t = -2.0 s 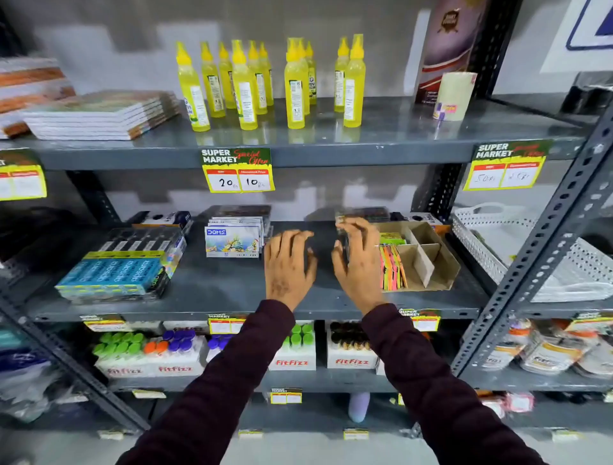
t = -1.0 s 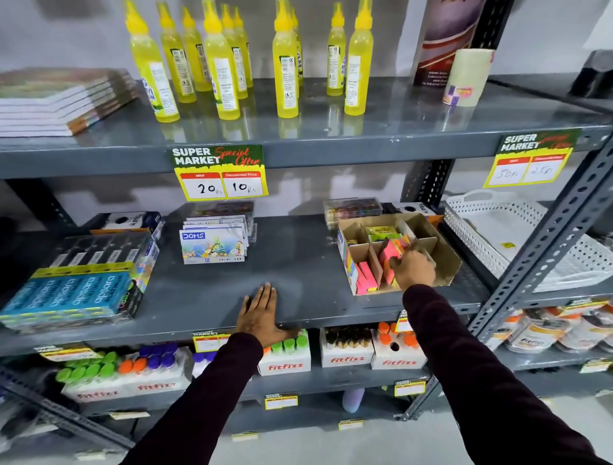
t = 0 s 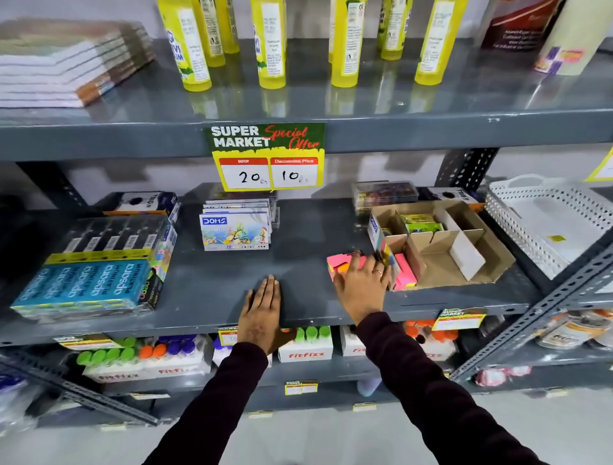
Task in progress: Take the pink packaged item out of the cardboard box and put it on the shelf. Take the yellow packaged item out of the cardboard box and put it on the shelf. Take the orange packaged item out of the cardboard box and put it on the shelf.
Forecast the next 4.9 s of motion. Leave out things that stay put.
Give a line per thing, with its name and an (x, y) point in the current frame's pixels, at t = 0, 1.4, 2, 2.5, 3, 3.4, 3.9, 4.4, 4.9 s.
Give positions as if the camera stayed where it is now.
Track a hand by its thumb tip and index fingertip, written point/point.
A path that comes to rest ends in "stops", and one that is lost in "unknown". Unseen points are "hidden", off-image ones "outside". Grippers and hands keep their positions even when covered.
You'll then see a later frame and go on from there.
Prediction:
pink sticky note pack: (343, 265) (310, 246) (310, 246) (310, 246) (310, 246) hidden hidden hidden hidden
yellow sticky note pack: hidden (322, 265) (309, 289) (309, 289) (309, 289) (309, 289) (309, 289) (309, 289) hidden
orange sticky note pack: hidden hidden (346, 271) (347, 255) (349, 239) stops
pink sticky note pack: hidden hidden hidden (341, 282) (340, 275) (306, 245) stops
yellow sticky note pack: hidden hidden hidden hidden hidden (365, 269) (354, 272) (343, 276) (304, 284)
left hand: (297, 344)/(273, 294) (296, 333)/(274, 283) stops
right hand: (336, 278)/(360, 259) (314, 277)/(337, 256) (336, 287)/(362, 268) (335, 242)/(354, 230) (333, 282)/(355, 270) (303, 254)/(323, 238) (325, 268)/(347, 257) (331, 290)/(361, 269) (300, 285)/(330, 270)

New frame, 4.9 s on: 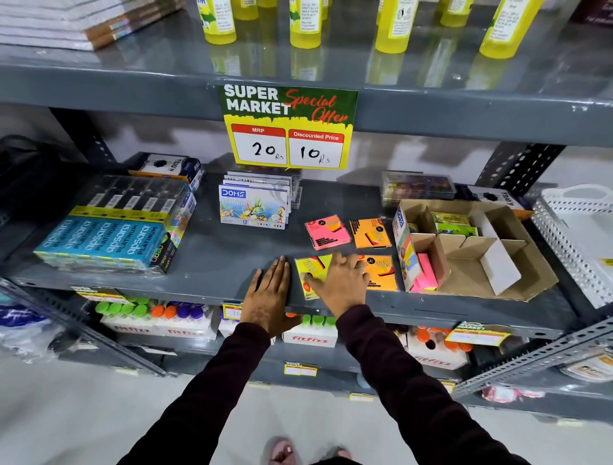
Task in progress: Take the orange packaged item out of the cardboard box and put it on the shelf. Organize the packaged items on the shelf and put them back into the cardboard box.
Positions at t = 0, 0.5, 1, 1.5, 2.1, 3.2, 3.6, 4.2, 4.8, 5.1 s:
yellow sticky note pack: (315, 271) (319, 276) (319, 276) (319, 276) (319, 276) (315, 272) (429, 245) (461, 265) (464, 271) (464, 271)
orange sticky note pack: (377, 272) (362, 263) (363, 228) (364, 233) (479, 256) (484, 287) (484, 287) hidden hidden hidden
right hand: (311, 273)/(345, 261) (349, 274)/(385, 253) (354, 235)/(375, 228) (347, 252)/(382, 229) (446, 266)/(484, 264) (303, 293)/(337, 268) (412, 264)/(463, 245) (457, 267)/(469, 261) (309, 249)/(342, 230) (315, 251)/(350, 230)

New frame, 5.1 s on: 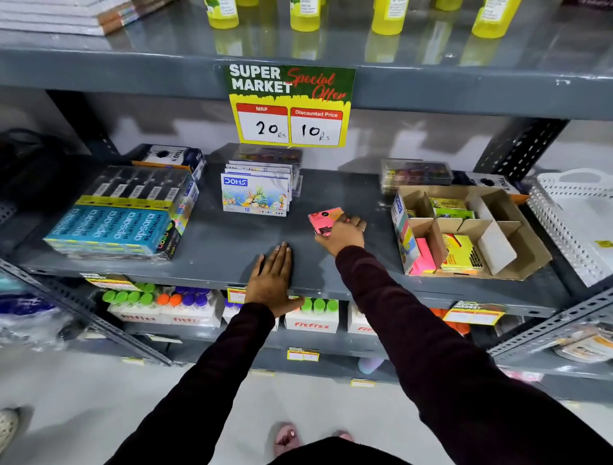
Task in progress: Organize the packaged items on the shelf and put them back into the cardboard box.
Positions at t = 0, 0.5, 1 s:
pink sticky note pack: (326, 221) (466, 227) (458, 241)
right hand: (316, 237)/(350, 216) (443, 245)/(488, 236) (441, 246)/(451, 254)

